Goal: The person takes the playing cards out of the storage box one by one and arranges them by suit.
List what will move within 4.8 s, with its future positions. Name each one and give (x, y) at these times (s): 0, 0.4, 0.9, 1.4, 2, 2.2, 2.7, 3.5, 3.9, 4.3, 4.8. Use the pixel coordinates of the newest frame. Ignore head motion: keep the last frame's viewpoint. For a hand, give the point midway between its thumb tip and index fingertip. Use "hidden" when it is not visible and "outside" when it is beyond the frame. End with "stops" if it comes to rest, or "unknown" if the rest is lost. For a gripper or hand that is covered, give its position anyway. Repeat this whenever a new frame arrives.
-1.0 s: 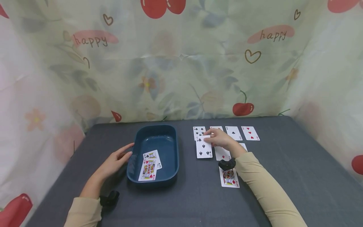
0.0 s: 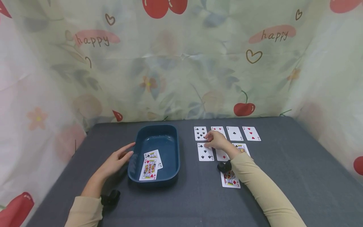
king of hearts playing card: (149, 169) (149, 169) (149, 169) (149, 169) (149, 169) (149, 169) (149, 169) (147, 161) (153, 154) (163, 148) (190, 140)
right hand: (205, 141) (201, 137) (177, 135) (149, 142) (147, 152) (148, 156) (150, 159) (147, 148) (151, 141) (163, 136) (190, 129)

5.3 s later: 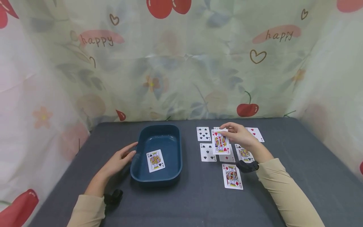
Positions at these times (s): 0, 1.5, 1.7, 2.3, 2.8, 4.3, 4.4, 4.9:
king of hearts playing card: (221, 142) (266, 149) (265, 151) (264, 153) stops
right hand: (219, 130) (260, 138) (259, 141) (260, 141) (238, 134) (158, 139) (155, 140) (149, 144)

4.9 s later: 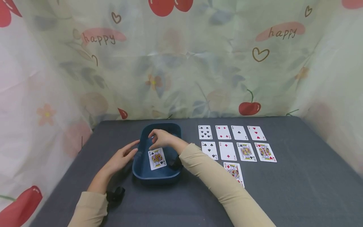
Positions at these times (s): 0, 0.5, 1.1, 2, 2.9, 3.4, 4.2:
queen of spades playing card: (157, 158) (157, 159) (157, 161) (155, 155) (196, 147) (211, 161) (215, 172)
right hand: (151, 142) (152, 151) (154, 153) (155, 142) (199, 133) (211, 145) (211, 157)

